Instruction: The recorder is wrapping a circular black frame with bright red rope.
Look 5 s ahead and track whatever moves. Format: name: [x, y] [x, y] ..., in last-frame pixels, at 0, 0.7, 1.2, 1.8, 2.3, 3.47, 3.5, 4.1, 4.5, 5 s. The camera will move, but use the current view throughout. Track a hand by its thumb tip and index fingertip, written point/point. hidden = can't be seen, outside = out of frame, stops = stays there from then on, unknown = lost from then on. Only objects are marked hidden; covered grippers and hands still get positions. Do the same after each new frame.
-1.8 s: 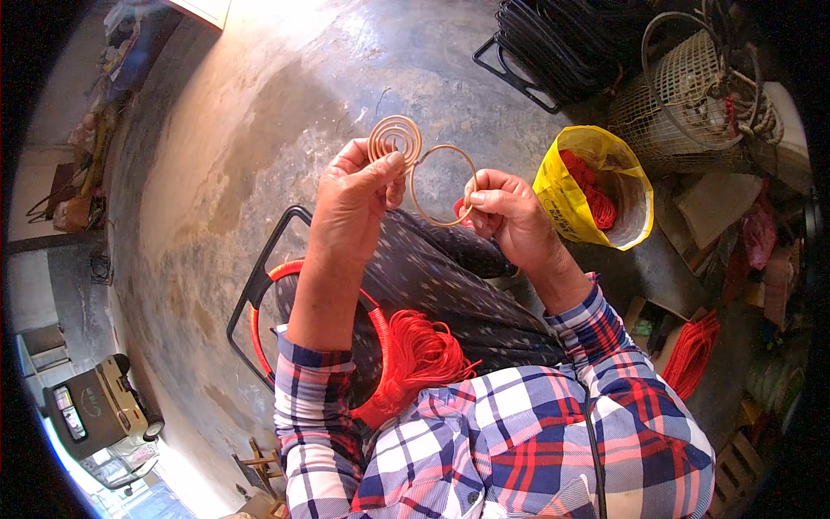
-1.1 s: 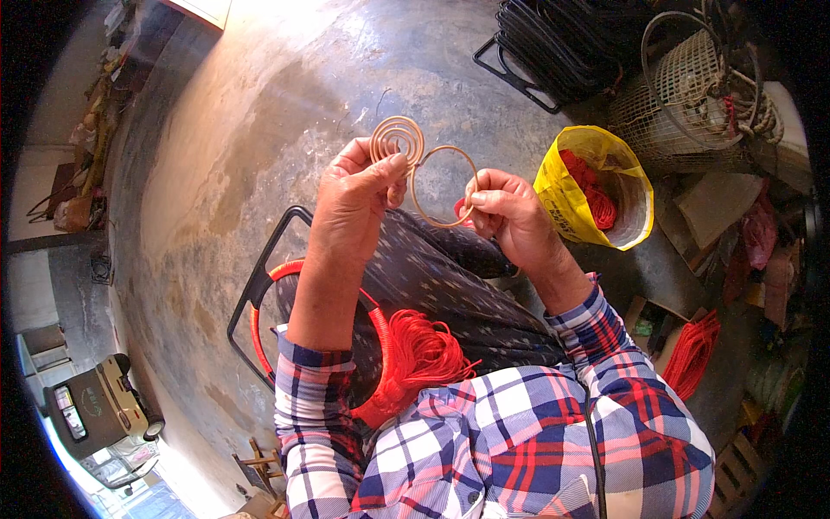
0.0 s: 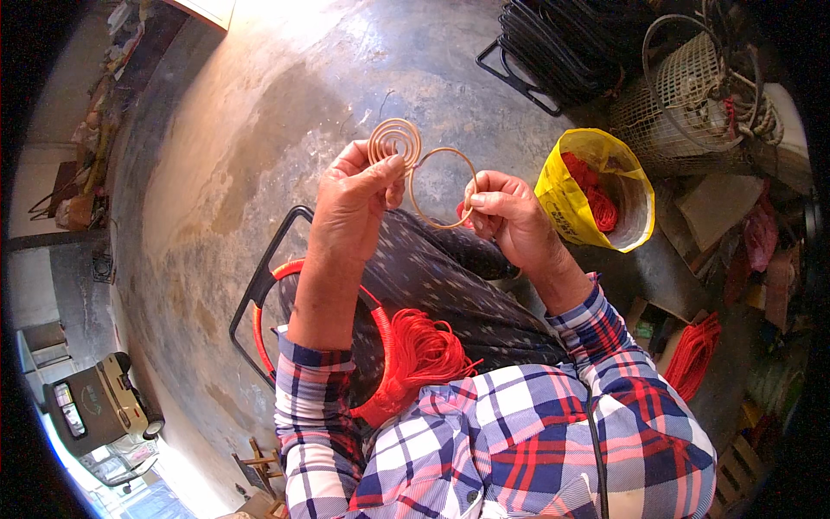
thin tan incense ring: [444, 187] [447, 187] [449, 187] [451, 186] [451, 188] [487, 171] [489, 169] [559, 83] [580, 39] [585, 18]
left hand: [396, 157]/[392, 149] [394, 154]/[396, 146] [396, 153]/[399, 145] [398, 154]/[399, 145] [403, 161]/[401, 144] [401, 151]/[397, 140] [400, 150]/[396, 140] [402, 163]/[398, 152] [401, 164]/[397, 153] [388, 177]/[382, 163]
right hand: [477, 195]/[472, 200] [479, 195]/[474, 199] [480, 195]/[474, 199] [482, 193]/[475, 199] [478, 196]/[469, 202] [509, 184]/[502, 192] [512, 182]/[505, 191] [577, 104]/[577, 110] [591, 57]/[591, 61] [594, 28]/[595, 31]

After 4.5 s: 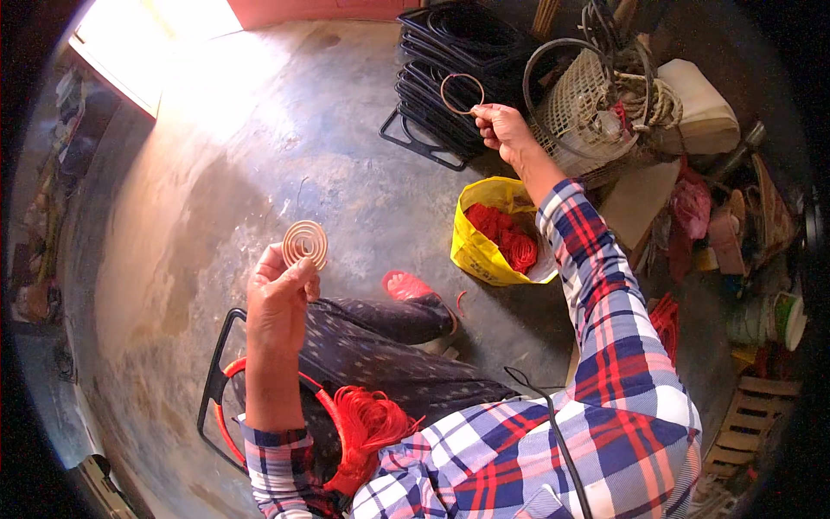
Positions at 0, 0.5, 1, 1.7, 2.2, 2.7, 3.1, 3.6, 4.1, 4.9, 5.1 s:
tan spiral incense coil: [305, 244] [294, 256] [284, 266] [290, 269] [287, 269] [282, 271] [285, 270] [285, 269] [283, 264] [252, 304] [247, 318]
thin tan incense ring: [462, 93] [466, 69] [453, 48] [469, 63] [469, 63] [468, 67] [472, 66] [476, 63] [469, 67] [388, 124] [388, 124]
left hand: [305, 260]/[301, 249] [295, 274]/[290, 260] [285, 282]/[278, 265] [290, 286]/[281, 271] [290, 284]/[282, 271] [285, 283]/[278, 271] [286, 285]/[279, 271] [285, 283]/[279, 271] [279, 280]/[277, 269] [249, 311]/[248, 304] [233, 319]/[239, 319]
right hand: [473, 109]/[475, 112] [476, 77]/[478, 79] [462, 51]/[463, 52] [483, 51]/[483, 53] [486, 54]/[485, 55] [488, 58]/[488, 58] [487, 57]/[491, 58] [492, 58]/[492, 56] [451, 25]/[448, 16] [248, 275]/[258, 281] [238, 292]/[249, 297]

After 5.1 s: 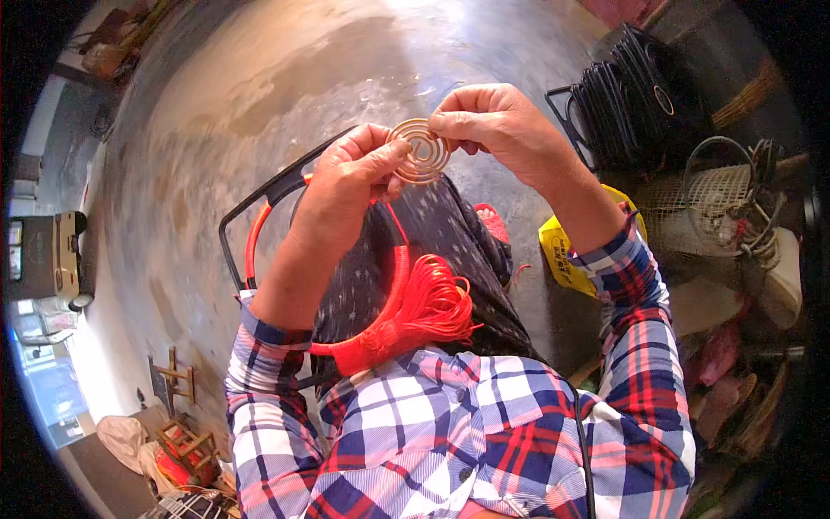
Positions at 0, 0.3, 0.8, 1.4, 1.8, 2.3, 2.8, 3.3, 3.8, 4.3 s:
tan spiral incense coil: [419, 151] [376, 164] [223, 279] [231, 409] [243, 419] [250, 421] [260, 427] [240, 441] [226, 449] [233, 459]
left hand: [403, 141]/[403, 147] [353, 157]/[355, 171] [217, 292]/[223, 290] [232, 417]/[235, 415] [244, 428]/[247, 428] [252, 429]/[258, 431] [263, 435]/[267, 436] [243, 448]/[245, 448] [227, 455]/[226, 451] [235, 468]/[234, 465]
right hand: [435, 119]/[434, 133] [407, 114]/[405, 130] [403, 168]/[409, 177] [391, 131]/[396, 140] [387, 133]/[389, 140] [380, 135]/[383, 142] [383, 140]/[384, 148] [376, 142]/[377, 147] [371, 151]/[373, 158] [370, 150]/[372, 157]

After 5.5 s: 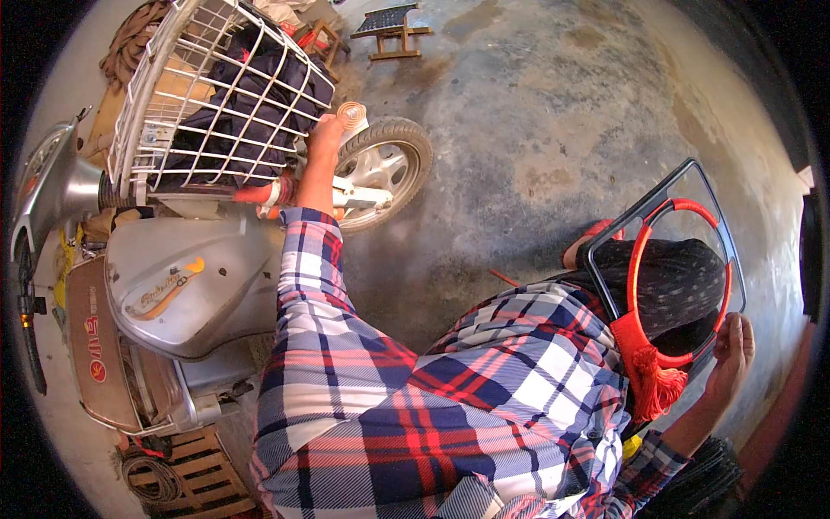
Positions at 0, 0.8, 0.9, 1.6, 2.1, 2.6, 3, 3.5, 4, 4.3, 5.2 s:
left hand: [344, 115]/[344, 121] [345, 120]/[341, 122] [345, 120]/[341, 122] [346, 120]/[340, 121] [346, 120]/[340, 120] [345, 119]/[342, 120] [359, 116]/[346, 121] [362, 114]/[345, 121] [341, 105]/[340, 119] stops

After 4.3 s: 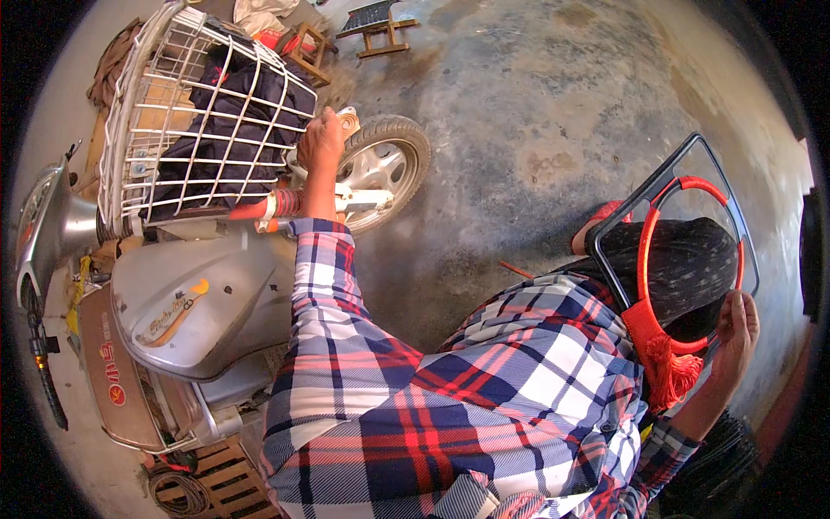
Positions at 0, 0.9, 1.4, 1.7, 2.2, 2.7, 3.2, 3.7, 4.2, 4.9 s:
left hand: [326, 108]/[326, 123] [330, 109]/[328, 121] [331, 108]/[331, 121] [330, 113]/[328, 121] [327, 122]/[327, 121] [329, 121]/[331, 118] [329, 123]/[330, 121] [325, 131]/[327, 124] stops

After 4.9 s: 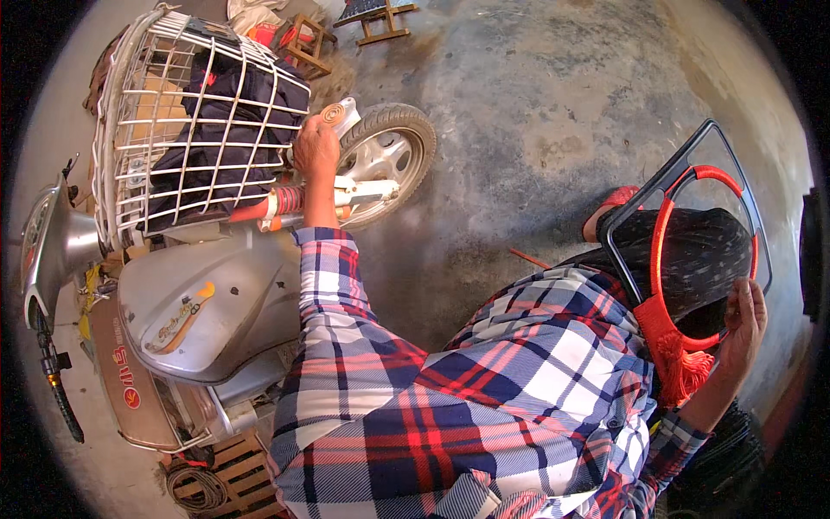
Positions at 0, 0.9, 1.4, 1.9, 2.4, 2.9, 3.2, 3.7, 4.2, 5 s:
black frame with red-wrapped ring: [704, 257] [704, 257] [704, 257] [704, 257] [704, 257] [704, 257] [704, 257] [704, 257] [695, 239] [694, 221]
bundle of bright red rope: [681, 368] [681, 368] [681, 368] [681, 368] [681, 368] [681, 368] [672, 354] [693, 423] [688, 465] [668, 385]
left hand: [320, 124]/[320, 116] [328, 132]/[323, 115] [323, 133]/[320, 120] [323, 132]/[319, 119] [335, 153]/[315, 141] [573, 162]/[576, 162] [652, 171]/[658, 135] [703, 316]/[712, 295] [710, 314]/[699, 321] [713, 308]/[706, 318]

